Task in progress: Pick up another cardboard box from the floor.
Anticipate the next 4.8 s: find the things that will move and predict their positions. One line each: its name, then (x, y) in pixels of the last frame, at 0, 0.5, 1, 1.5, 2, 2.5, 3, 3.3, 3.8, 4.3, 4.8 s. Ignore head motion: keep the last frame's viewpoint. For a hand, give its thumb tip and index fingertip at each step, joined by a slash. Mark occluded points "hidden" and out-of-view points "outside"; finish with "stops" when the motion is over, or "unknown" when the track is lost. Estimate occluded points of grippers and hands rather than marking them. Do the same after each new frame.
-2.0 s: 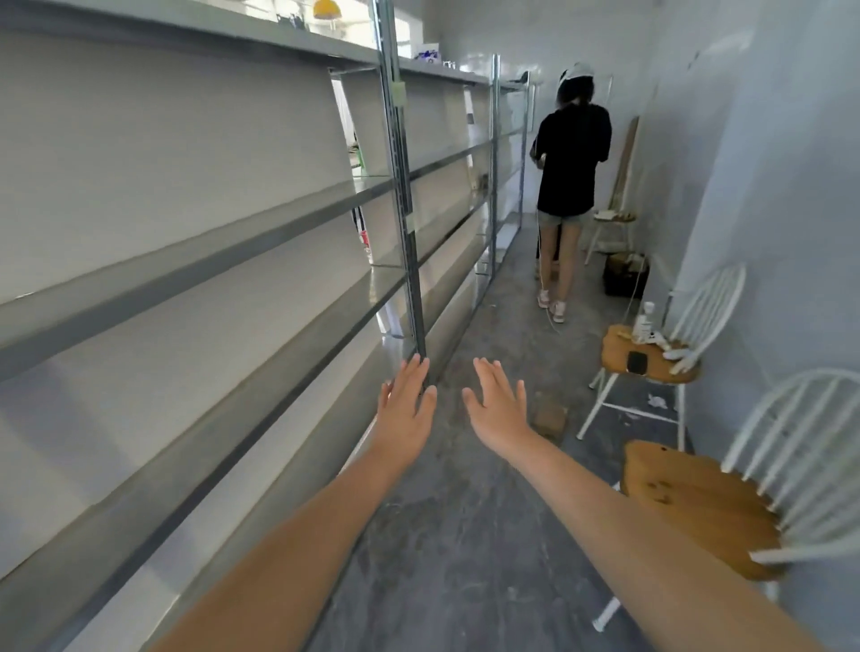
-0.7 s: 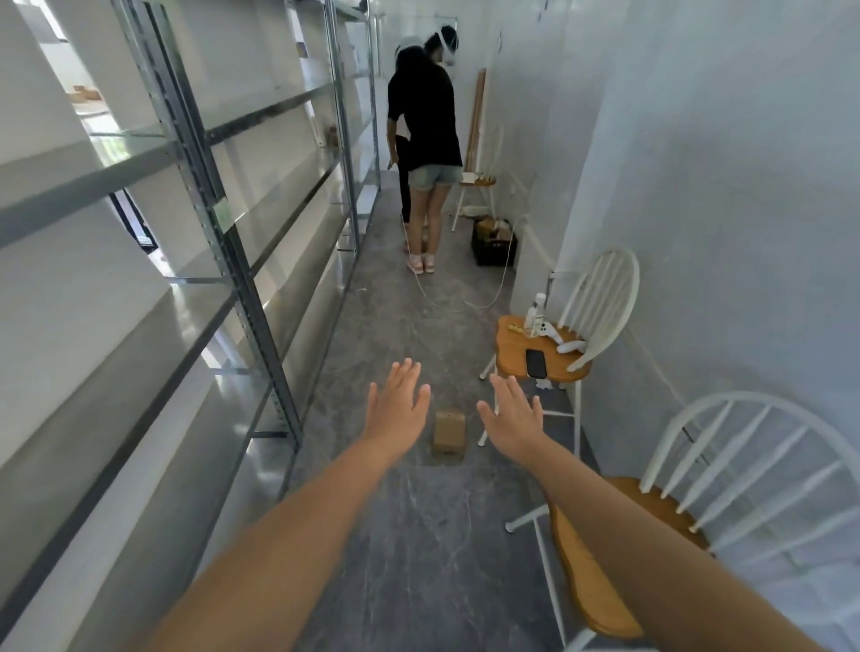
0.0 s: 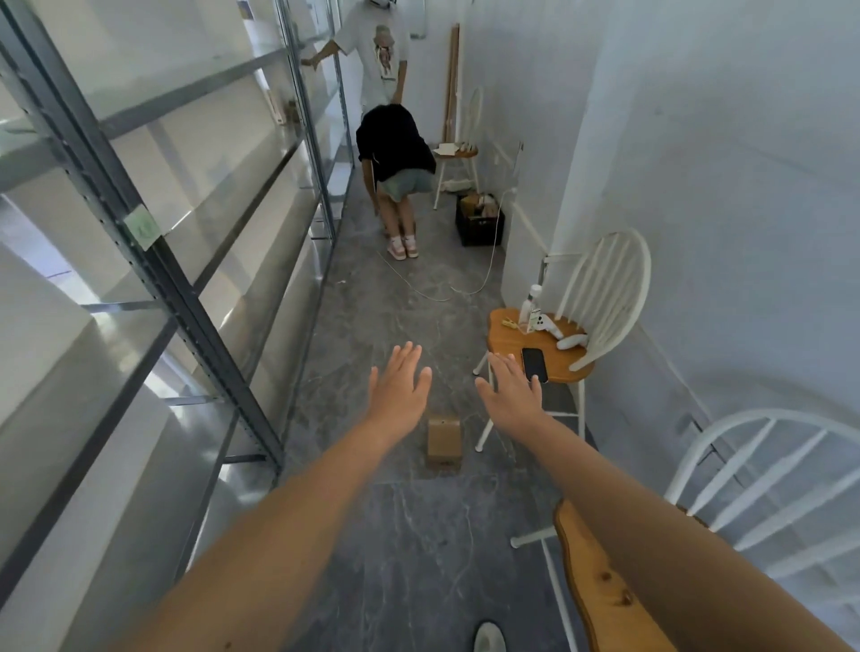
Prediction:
small brown cardboard box with green note: (443, 440) (443, 440) (443, 440) (443, 440) (443, 440) (443, 440) (446, 439) (434, 430) (398, 360) (401, 301) (378, 219)
left hand: (425, 367)/(418, 344) (463, 303)/(453, 290) (455, 286)/(448, 276) (419, 282)/(415, 278) (417, 333)/(413, 330) (420, 400)/(415, 401) (423, 433)/(428, 441) (413, 427)/(420, 443) (371, 361)/(377, 373) (369, 296)/(372, 316) (345, 223)/(341, 232)
right hand: (481, 377)/(490, 353) (504, 309)/(507, 296) (487, 291)/(490, 283) (452, 284)/(457, 282) (451, 334)/(455, 330) (456, 410)/(457, 409) (462, 427)/(463, 434) (449, 413)/(448, 421) (414, 339)/(414, 349) (423, 282)/(417, 292) (402, 198)/(386, 202)

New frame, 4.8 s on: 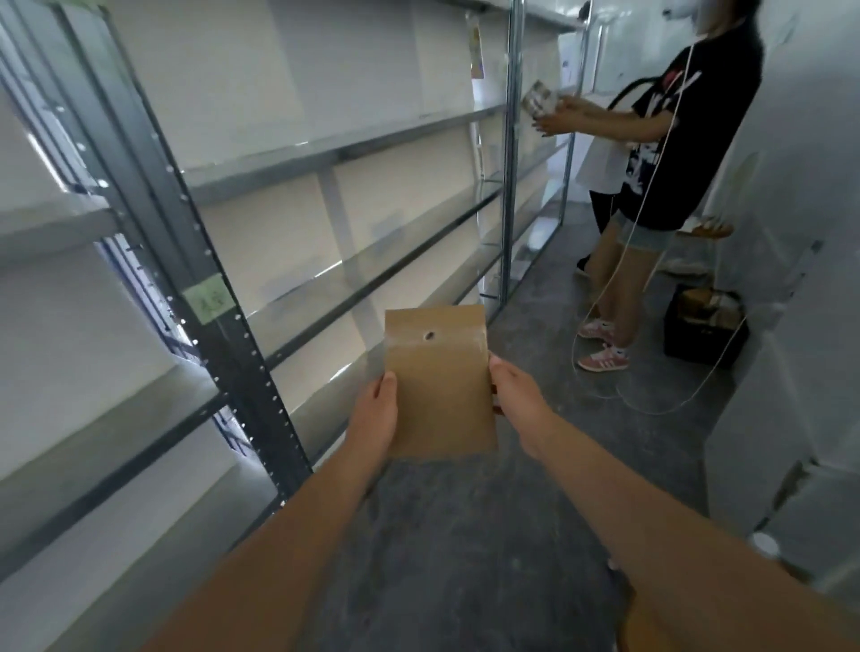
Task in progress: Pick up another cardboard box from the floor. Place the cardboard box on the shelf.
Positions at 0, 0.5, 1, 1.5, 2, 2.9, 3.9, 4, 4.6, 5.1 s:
small brown cardboard box with green note: (438, 382) (186, 339) outside outside hidden outside outside outside outside hidden
left hand: (386, 374)/(390, 376) (131, 328)/(142, 330) outside unknown
right hand: (496, 355)/(469, 353) (271, 297)/(255, 292) outside outside unknown

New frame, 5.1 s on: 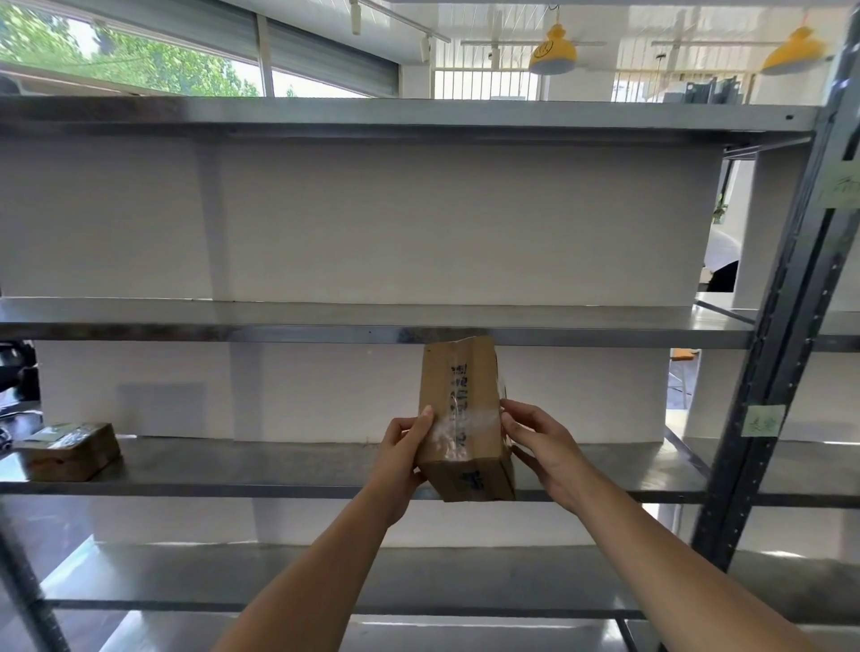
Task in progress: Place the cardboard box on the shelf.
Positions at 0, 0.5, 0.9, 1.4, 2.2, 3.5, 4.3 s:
small brown cardboard box with green note: (465, 419) (473, 417) (472, 407) (476, 421) (466, 398) (473, 412) (502, 371)
left hand: (433, 416)/(431, 427) (424, 420)/(433, 424) (415, 428)/(432, 434) (443, 459)/(389, 397) (435, 448)/(388, 394) (456, 492)/(412, 421) (442, 433)/(445, 431)
right hand: (499, 417)/(497, 403) (503, 416)/(520, 405) (494, 415)/(510, 411) (533, 406)/(520, 386) (518, 398)/(519, 424) (543, 393)/(540, 372) (556, 380)/(539, 362)

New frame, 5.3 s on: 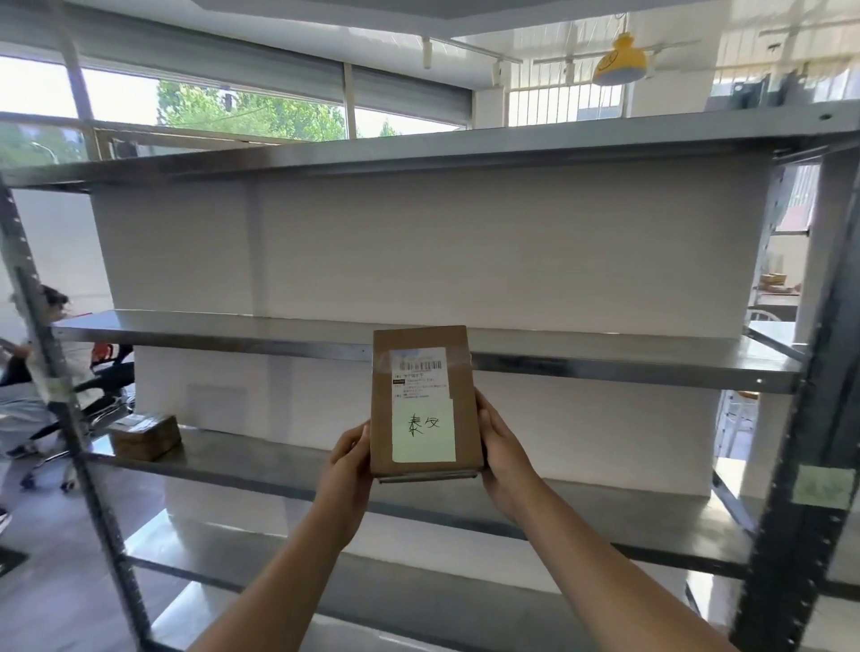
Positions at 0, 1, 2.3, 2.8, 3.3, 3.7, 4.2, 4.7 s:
small brown cardboard box with green note: (425, 402) (70, 443) outside outside outside outside outside outside
left hand: (368, 435)/(384, 430) outside/(10, 469) outside outside outside outside outside outside
right hand: (478, 406)/(464, 390) (139, 429)/(125, 415) outside outside outside outside outside outside

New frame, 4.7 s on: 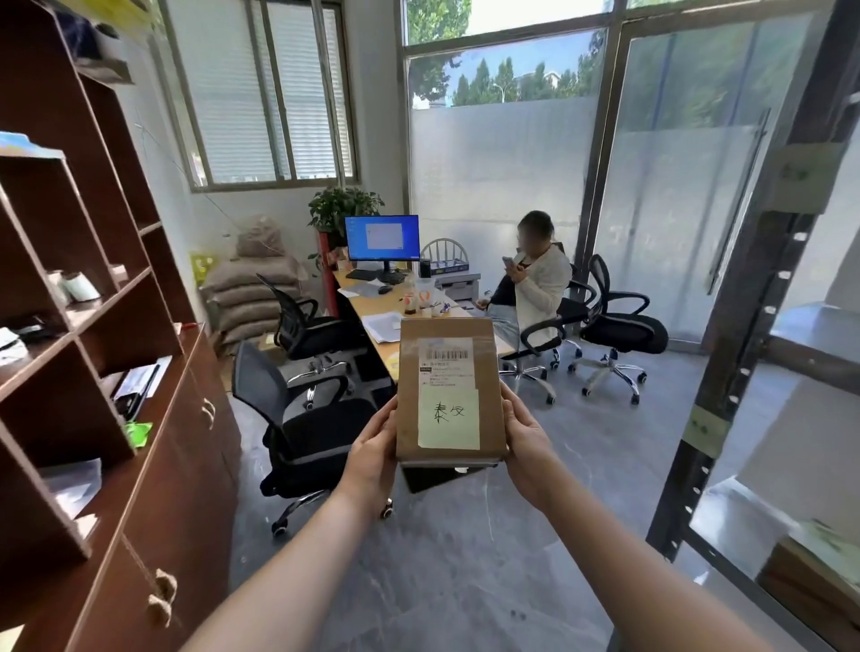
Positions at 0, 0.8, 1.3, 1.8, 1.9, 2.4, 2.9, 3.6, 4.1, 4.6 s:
small brown cardboard box with green note: (450, 391) (541, 328) (600, 311) (695, 312) (711, 314) (809, 325) outside outside outside outside
left hand: (401, 421)/(408, 401) (495, 346)/(501, 336) (547, 318)/(565, 316) (624, 317)/(652, 317) (637, 318)/(667, 318) (710, 320)/(753, 321) (819, 302)/outside outside outside outside
right hand: (504, 401)/(490, 383) (588, 339)/(581, 324) (647, 329)/(647, 309) (746, 338)/(758, 315) (766, 343)/(777, 319) outside outside outside outside outside

